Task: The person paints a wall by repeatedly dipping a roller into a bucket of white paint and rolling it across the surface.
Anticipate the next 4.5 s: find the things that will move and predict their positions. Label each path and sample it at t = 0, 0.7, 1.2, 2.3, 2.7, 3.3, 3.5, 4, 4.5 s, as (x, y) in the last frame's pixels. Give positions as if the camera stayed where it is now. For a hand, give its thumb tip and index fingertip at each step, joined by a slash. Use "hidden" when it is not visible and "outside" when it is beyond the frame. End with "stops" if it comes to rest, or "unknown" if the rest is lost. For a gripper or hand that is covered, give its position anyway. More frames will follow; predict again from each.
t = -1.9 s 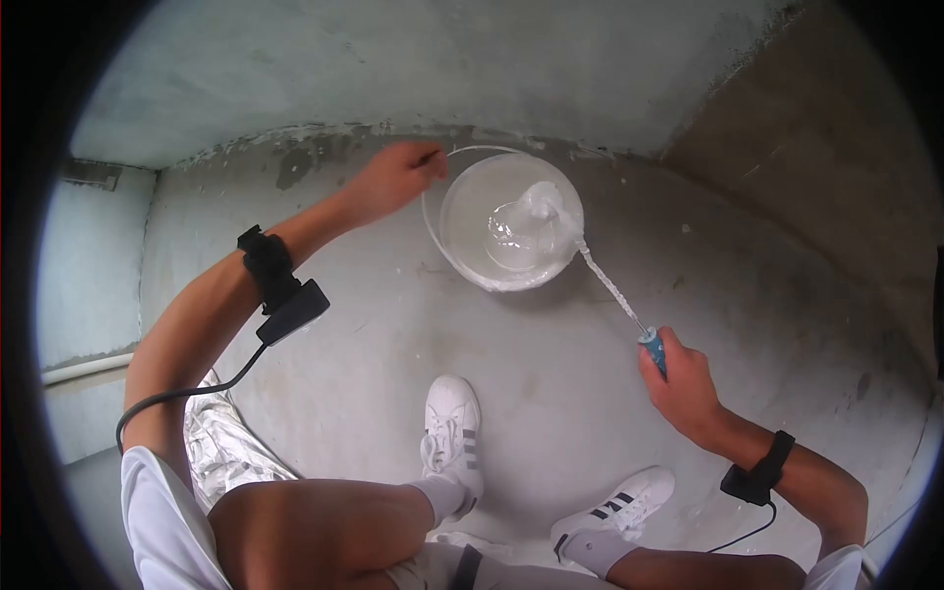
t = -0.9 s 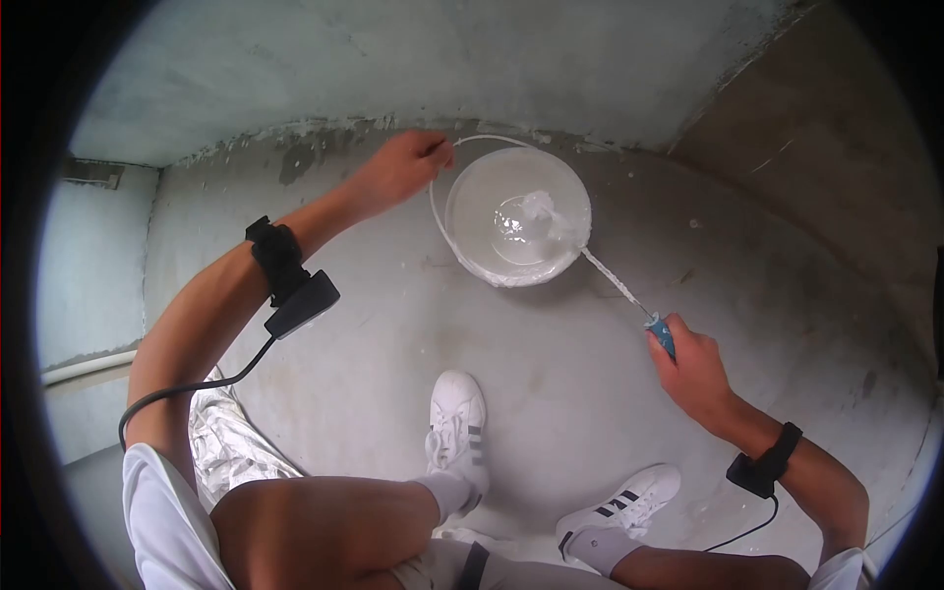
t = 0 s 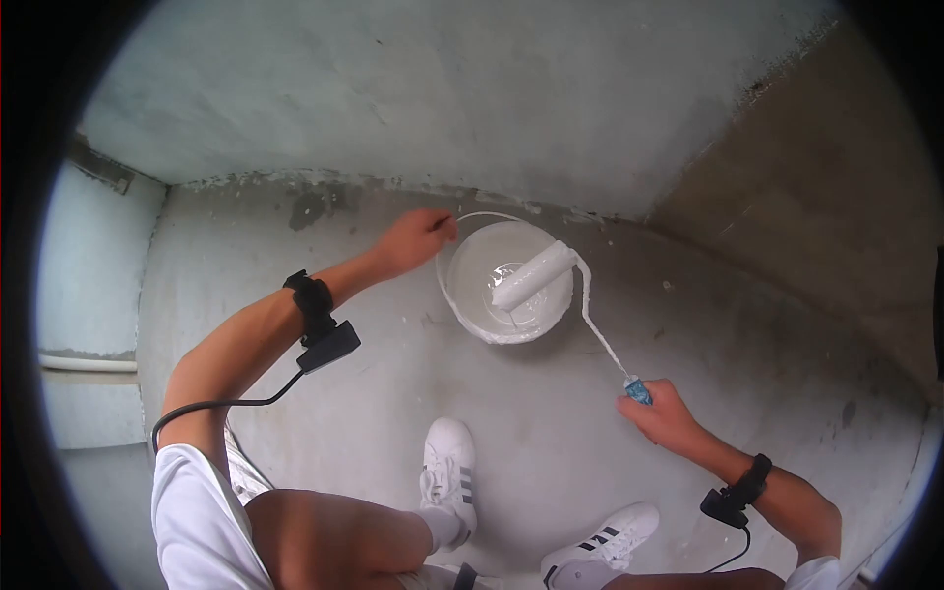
paint roller with blue handle: (586, 310) (661, 215) (714, 229) (823, 329) (825, 334) (734, 293) (707, 276) (621, 237) (695, 256)
right hand: (618, 401)/(642, 420) (689, 310)/(683, 330) (739, 321)/(727, 336) (813, 384)/(801, 398) (807, 380)/(796, 391) (729, 357)/(720, 369) (707, 348)/(699, 359) (639, 306)/(634, 319) (703, 333)/(693, 350)

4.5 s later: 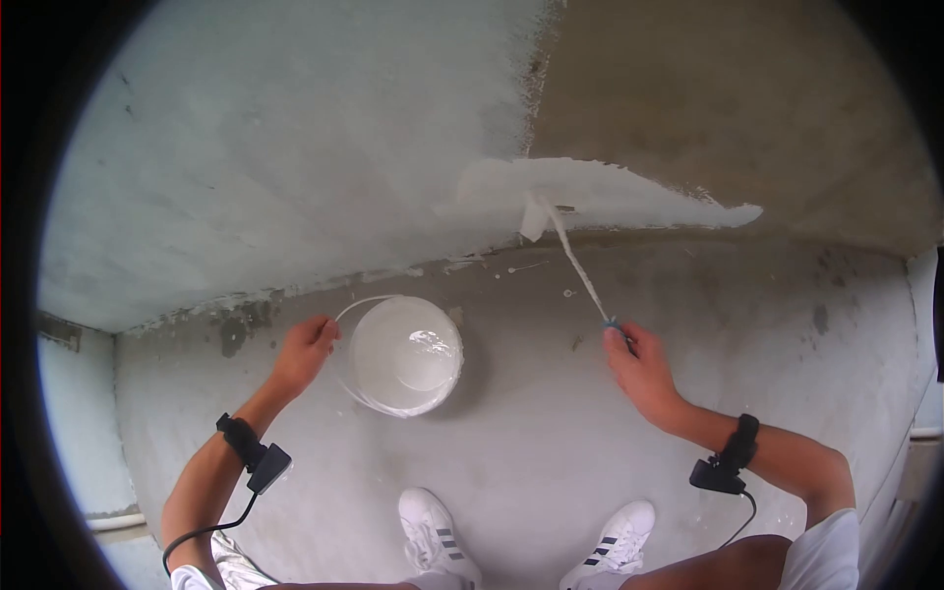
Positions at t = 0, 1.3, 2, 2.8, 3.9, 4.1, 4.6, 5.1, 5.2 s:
paint roller with blue handle: (571, 257) (507, 281) (527, 280) (566, 257) (609, 247) (616, 243) (581, 281) (648, 251) (687, 247)
right hand: (606, 333)/(605, 351) (524, 316)/(516, 349) (544, 303)/(539, 330) (598, 290)/(594, 336) (652, 277)/(653, 342) (661, 284)/(658, 346) (590, 296)/(587, 325) (680, 275)/(678, 329) (720, 263)/(718, 324)

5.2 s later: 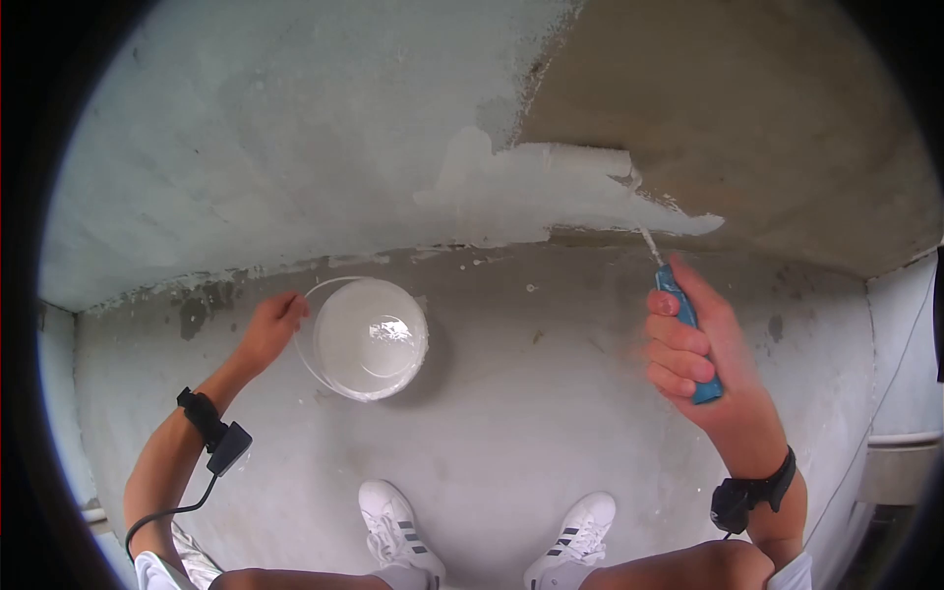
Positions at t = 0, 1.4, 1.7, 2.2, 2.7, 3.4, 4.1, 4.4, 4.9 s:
paint roller with blue handle: (649, 240) (676, 245) (599, 270) (672, 254) (635, 270) (645, 274) (653, 278) (739, 254) (714, 263)
left hand: (301, 301)/(303, 316) (300, 297)/(302, 314) (301, 298)/(301, 319) (300, 296)/(300, 316) (304, 296)/(304, 317) (302, 293)/(303, 313) (305, 287)/(305, 309) stops
right hand: (679, 256)/(675, 309) (706, 278)/(705, 321) (619, 290)/(618, 315) (701, 285)/(701, 321) (651, 289)/(650, 315) (665, 287)/(668, 308) (668, 293)/(670, 316) (758, 284)/(760, 314) (733, 290)/(736, 314)

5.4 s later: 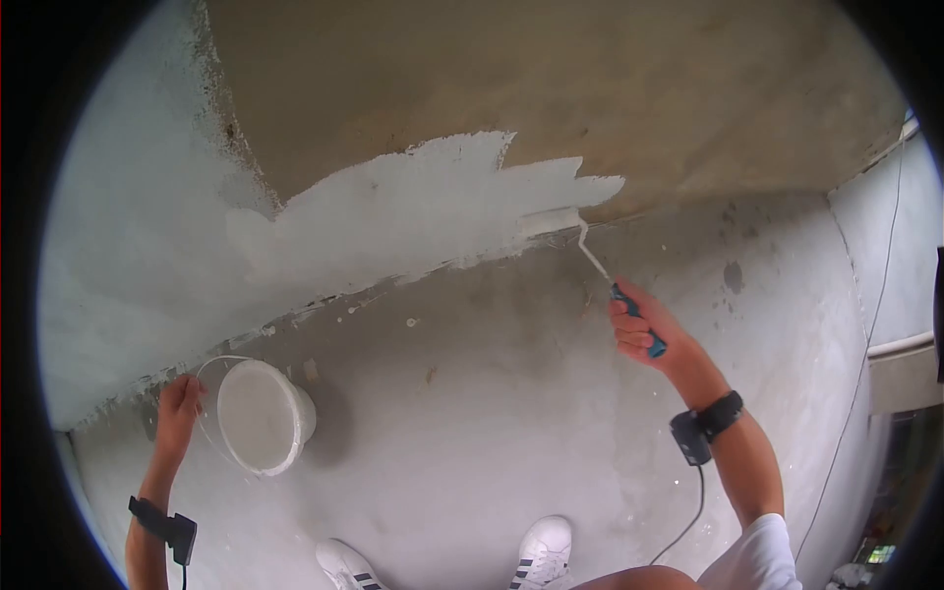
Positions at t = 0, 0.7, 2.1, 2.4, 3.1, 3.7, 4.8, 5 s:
paint roller with blue handle: (590, 257) (611, 242) (624, 254) (637, 257) (571, 263) (607, 261) (558, 254) (449, 302)
left hand: (194, 381)/(200, 398) (196, 381)/(203, 399) (203, 362)/(211, 377) (209, 366)/(217, 381) (208, 368)/(216, 383) (212, 370)/(220, 383) (208, 379)/(219, 390) (209, 380)/(221, 389)
right hand: (617, 278)/(624, 310) (643, 254)/(651, 279) (641, 281)/(640, 306) (640, 283)/(633, 305) (564, 286)/(554, 310) (601, 284)/(590, 309) (542, 276)/(526, 311) (450, 345)/(449, 386)

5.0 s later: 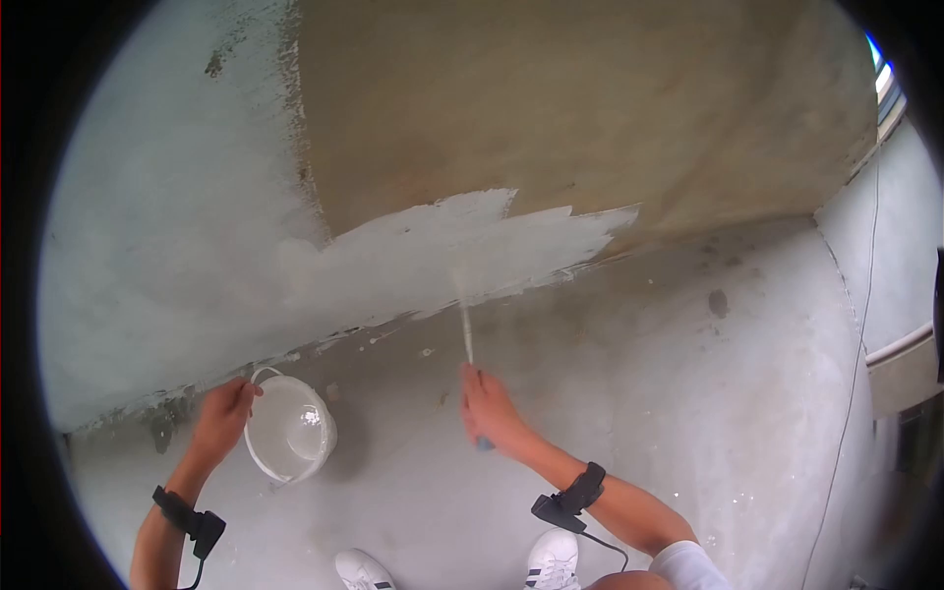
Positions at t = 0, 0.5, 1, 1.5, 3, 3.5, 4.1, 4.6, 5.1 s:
paint roller with blue handle: (466, 327) (318, 382) (276, 349) (216, 232) (409, 284) (379, 257) (289, 178) (212, 209) (223, 272)
white paint bucket: (289, 429) (265, 434) (271, 431) stops
left hand: (249, 388)/(258, 398) (239, 397)/(248, 401) (234, 397)/(246, 405) stops
right hand: (467, 362)/(466, 397) (361, 424)/(375, 447) (284, 364)/(291, 379) (238, 243)/(250, 296) (423, 368)/(431, 373) (401, 348)/(412, 347) (302, 294)/(321, 305) (253, 324)/(279, 324) (280, 363)/(292, 371)

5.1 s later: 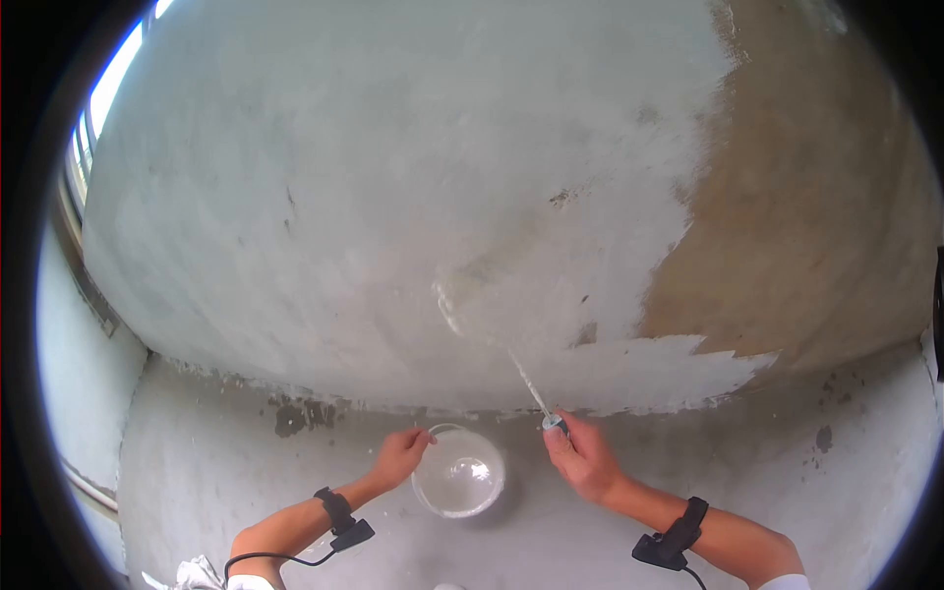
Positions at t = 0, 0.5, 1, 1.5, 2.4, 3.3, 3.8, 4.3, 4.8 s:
paint roller with blue handle: (509, 351) (515, 470) (491, 486) (499, 505) (578, 315) (584, 313) (575, 253) (580, 285) (598, 195)
left hand: (425, 435)/(432, 443) (416, 437)/(415, 446) (412, 442)/(412, 448) stops
right hand: (549, 431)/(545, 437) (548, 486)/(568, 511) (507, 489)/(524, 513) (537, 519)/(567, 535) (618, 390)/(622, 411) (601, 408)/(608, 416) (593, 362)/(591, 372) (602, 383)/(601, 392) (615, 319)/(609, 353)

